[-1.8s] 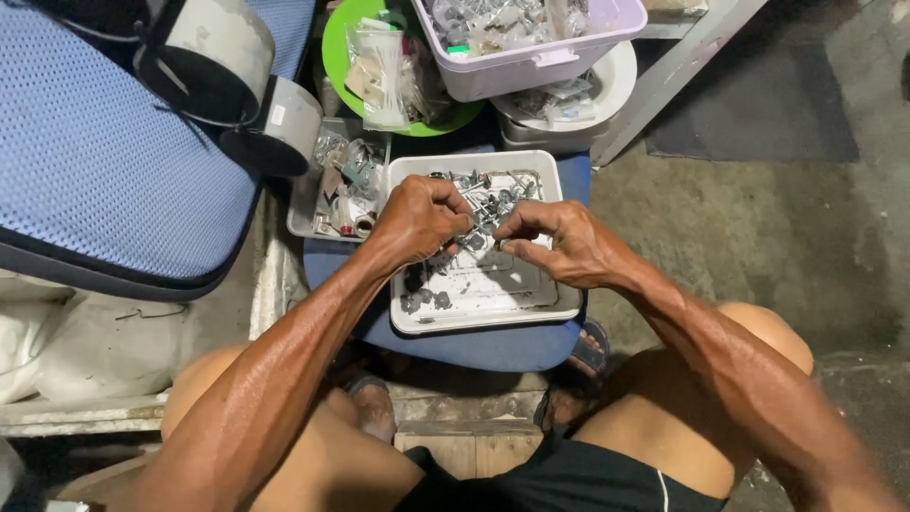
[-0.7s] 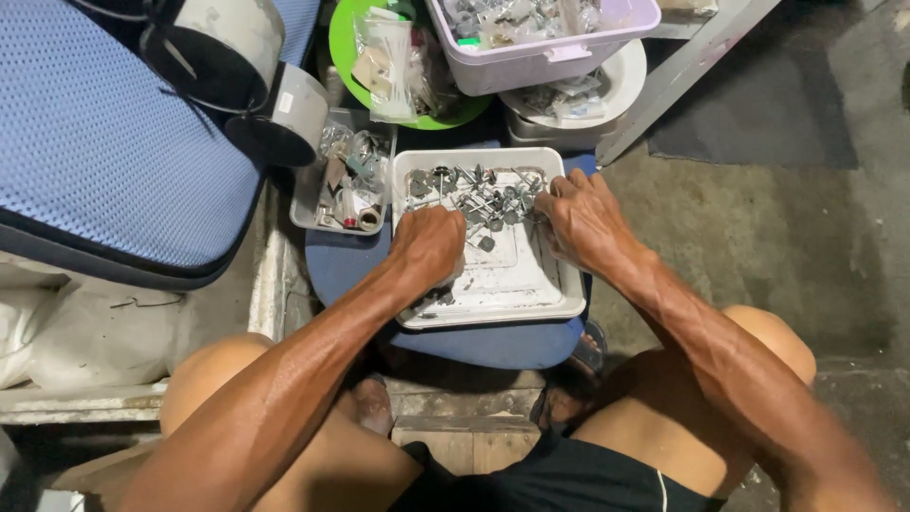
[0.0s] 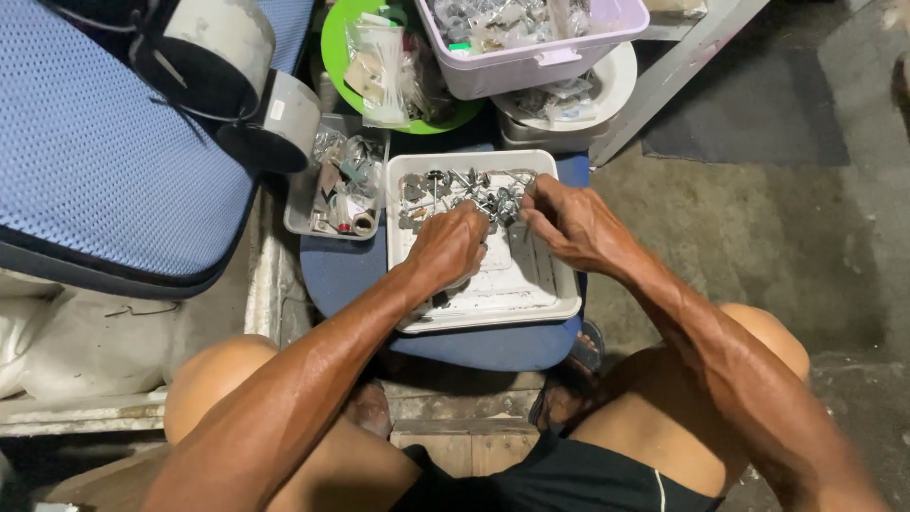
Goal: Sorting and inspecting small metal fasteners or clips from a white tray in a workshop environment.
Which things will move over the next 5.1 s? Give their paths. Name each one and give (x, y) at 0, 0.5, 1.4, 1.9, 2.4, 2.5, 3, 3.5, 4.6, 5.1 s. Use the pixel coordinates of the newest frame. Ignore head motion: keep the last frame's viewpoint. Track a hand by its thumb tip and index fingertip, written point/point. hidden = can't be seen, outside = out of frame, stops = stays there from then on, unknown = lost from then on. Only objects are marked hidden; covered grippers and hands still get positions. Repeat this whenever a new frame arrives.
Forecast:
metal roofing nail with wide head: (526, 199) (507, 226) (495, 208) (493, 211) hidden hidden hidden hidden hidden hidden
metal roofing nail with wide head: hidden hidden hidden hidden hidden hidden hidden (525, 209) (503, 189) (504, 207)
left hand: (476, 250)/(477, 243) (475, 215)/(476, 201) (472, 210)/(482, 200) (479, 209)/(490, 200) (476, 204)/(482, 194) (474, 205)/(481, 199) (501, 220)/(507, 205) (472, 195)/(474, 193) (487, 189)/(495, 186) (467, 210)/(472, 213)
right hand: (526, 216)/(533, 212) (520, 237)/(507, 225) (507, 225)/(499, 200) (500, 216)/(486, 196) (525, 210)/(523, 204) (521, 219)/(515, 218) (516, 219)/(523, 215) (543, 237)/(542, 234) (515, 205)/(509, 175) (515, 215)/(510, 211)

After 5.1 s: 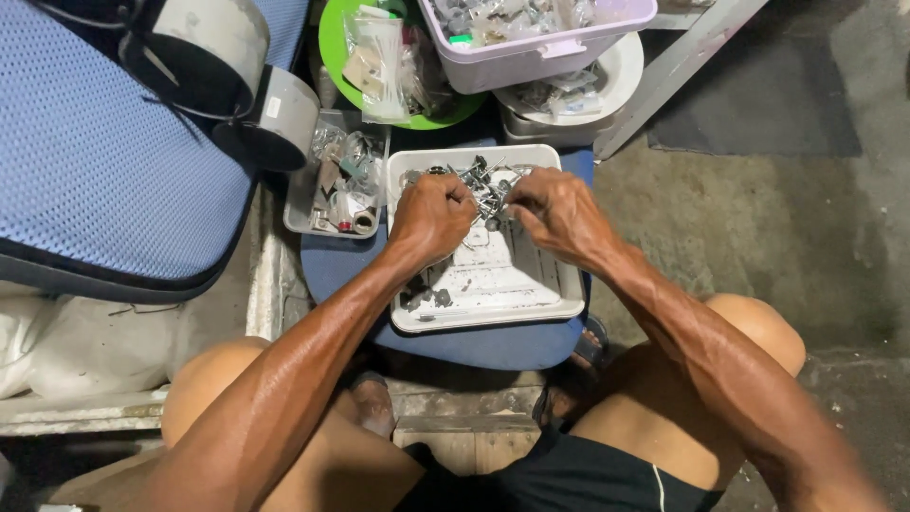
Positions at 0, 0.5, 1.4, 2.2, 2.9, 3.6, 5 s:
left hand: (468, 206)/(473, 210) (476, 210)/(482, 212) (466, 203)/(471, 193) (468, 209)/(473, 202) (464, 207)/(475, 201) (459, 195)/(467, 185) (456, 216)/(453, 215)
right hand: (517, 212)/(511, 208) (498, 234)/(502, 232) (515, 214)/(510, 213) (499, 228)/(493, 226) (501, 216)/(490, 200) (537, 217)/(534, 211) (547, 201)/(549, 193)

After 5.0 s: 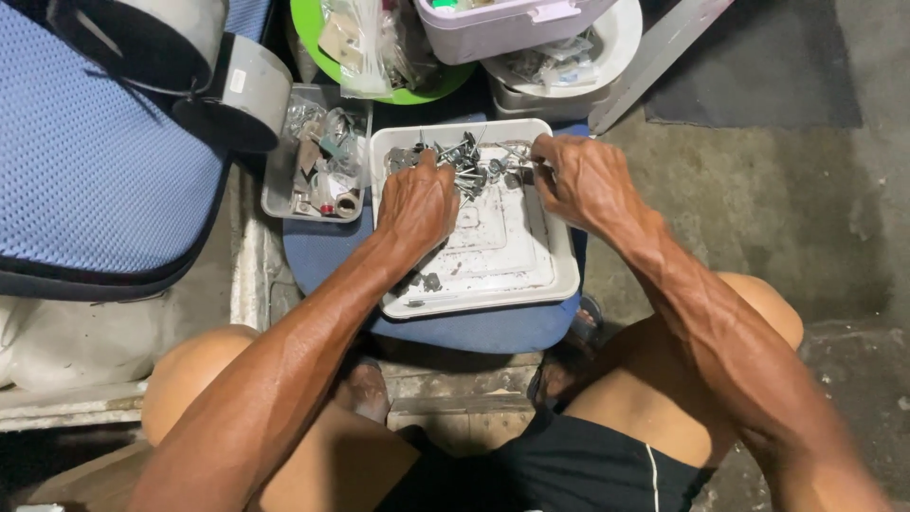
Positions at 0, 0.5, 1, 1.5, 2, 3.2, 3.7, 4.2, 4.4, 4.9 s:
metal roofing nail with wide head: hidden hidden (531, 176) (513, 192) (506, 188) (494, 274) stops
left hand: (445, 196)/(442, 195) (476, 205)/(480, 194) (492, 200)/(499, 202) (493, 185)/(497, 178) (494, 186)/(500, 182) (445, 156)/(448, 163) (453, 212)/(446, 209) (459, 177)/(460, 177) (460, 174)/(460, 161) (496, 147)/(495, 176)
right hand: (541, 179)/(542, 170) (545, 177)/(545, 176) (546, 185)/(544, 190) (527, 199)/(534, 209) (510, 193)/(515, 189) (479, 201)/(479, 181) (525, 182)/(524, 172) (540, 185)/(552, 178) (531, 177)/(542, 172) (503, 157)/(512, 169)

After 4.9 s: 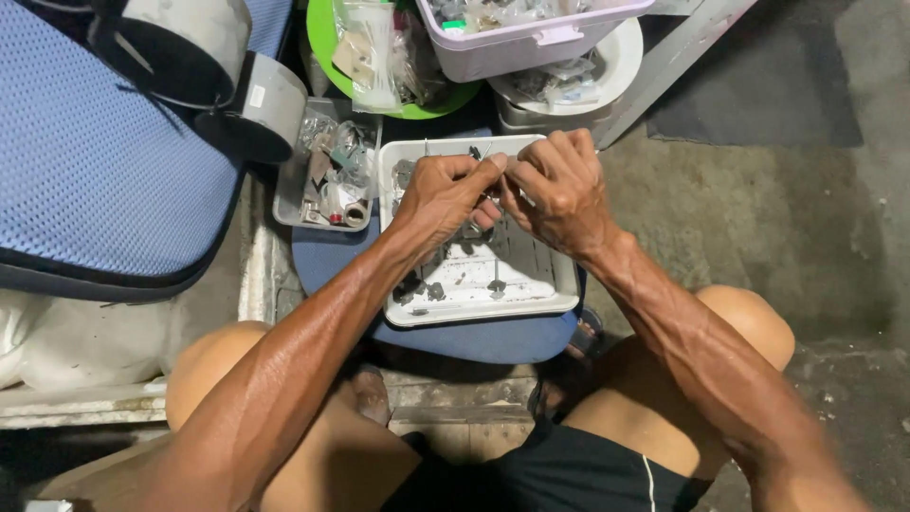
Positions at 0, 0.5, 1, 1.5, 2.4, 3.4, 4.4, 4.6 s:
metal roofing nail with wide head: (505, 165) (513, 188) (520, 167) (500, 184) (521, 261) stops
small gray washer: (496, 165) (507, 192) (483, 159) (497, 182) hidden hidden hidden hidden
left hand: (501, 160)/(500, 187) (504, 196)/(513, 208) (478, 158)/(482, 156) (498, 185)/(502, 178) (440, 208)/(452, 210) (464, 185)/(472, 176) (436, 227)/(435, 232) (420, 237)/(427, 246)
right hand: (508, 169)/(516, 180) (519, 179)/(509, 175) (533, 175)/(538, 168) (499, 186)/(508, 178) (509, 204)/(505, 189) (514, 199)/(506, 187) (538, 207)/(537, 193) (545, 190)/(541, 179)

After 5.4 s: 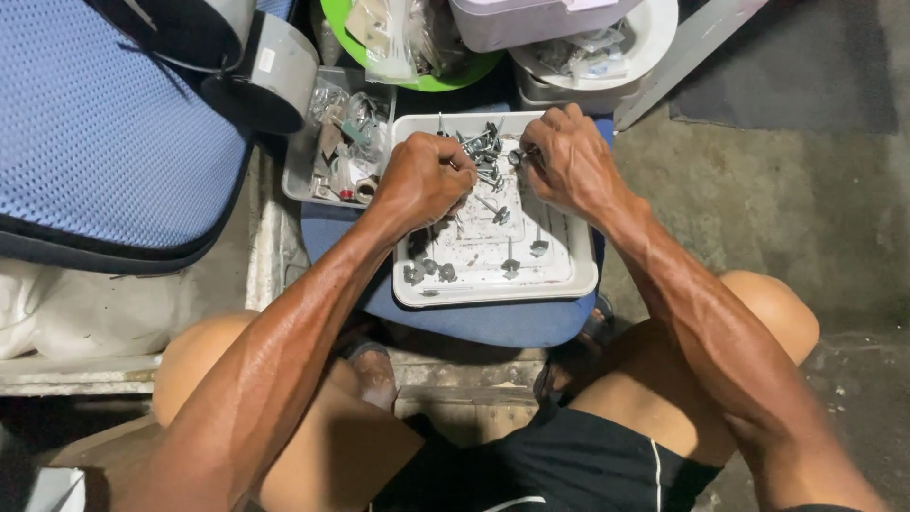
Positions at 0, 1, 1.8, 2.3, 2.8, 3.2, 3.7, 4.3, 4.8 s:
metal roofing nail with wide head: (529, 154) (506, 178) (529, 200) (540, 217) (540, 217) hidden hidden hidden hidden
metal roofing nail with wide head: hidden hidden hidden (535, 147) (534, 155) (522, 178) (525, 170) hidden hidden
metal roofing nail with wide head: (499, 213) (499, 213) (499, 213) (499, 213) (499, 213) (499, 213) (499, 213) (499, 213) (524, 169)
left hand: (462, 178)/(470, 182) (478, 177)/(485, 169) (491, 173)/(488, 165) (430, 182)/(447, 194) (504, 168)/(505, 168) (512, 183)/(510, 191) (524, 175)/(516, 168) (467, 142)/(480, 141) (490, 176)/(502, 176)
right hand: (537, 164)/(533, 149) (515, 187)/(510, 170) (544, 217)/(551, 205) (551, 159)/(537, 129) (551, 155)/(540, 145) (532, 185)/(525, 173) (533, 174)/(533, 171) (511, 212)/(511, 201) (534, 180)/(529, 152)

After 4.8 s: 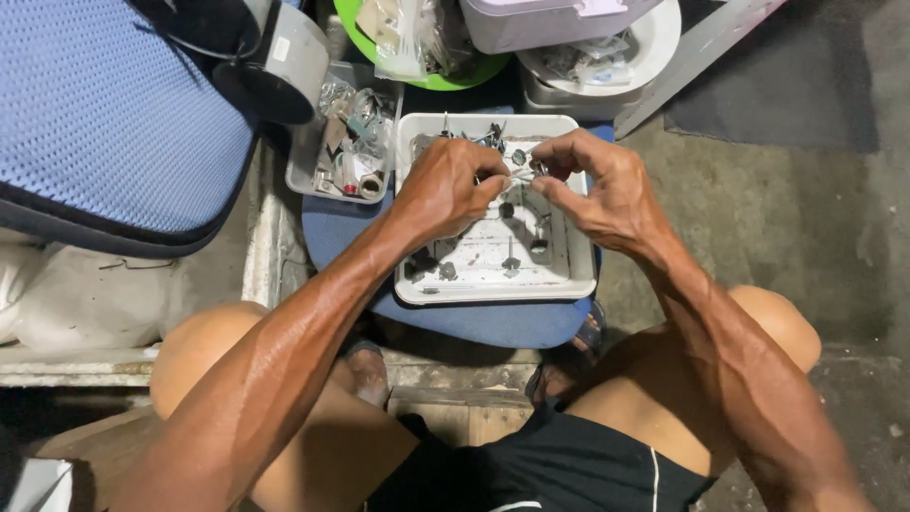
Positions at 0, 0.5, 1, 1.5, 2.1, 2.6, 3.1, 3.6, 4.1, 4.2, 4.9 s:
metal roofing nail with wide head: (510, 260) (510, 260) (510, 260) (510, 260) (544, 202) (537, 179) hidden hidden hidden hidden hidden
metal roofing nail with wide head: (539, 243) (539, 243) (539, 243) (539, 243) (539, 243) (539, 243) (539, 243) (545, 233) (554, 200) (548, 204) (552, 183)
metal roofing nail with wide head: (530, 171) (523, 188) (535, 185) hidden hidden hidden hidden hidden hidden hidden hidden
left hand: (495, 176)/(507, 177) (509, 190)/(515, 199) (534, 194)/(517, 189) (507, 162)/(504, 167) (515, 206)/(526, 209) (526, 185)/(527, 164) (507, 184)/(509, 170) (507, 189)/(518, 180) (530, 198)/(538, 205) (534, 204)/(542, 211) (541, 187)/(543, 176)
right hand: (539, 182)/(536, 154) (530, 194)/(526, 182) (545, 186)/(550, 185) (536, 248)/(530, 235) (556, 205)/(548, 195) (543, 180)/(545, 170) (559, 209)/(557, 190) (550, 247)/(547, 233) (564, 209)/(561, 190) (555, 207)/(550, 194) (551, 187)/(553, 182)

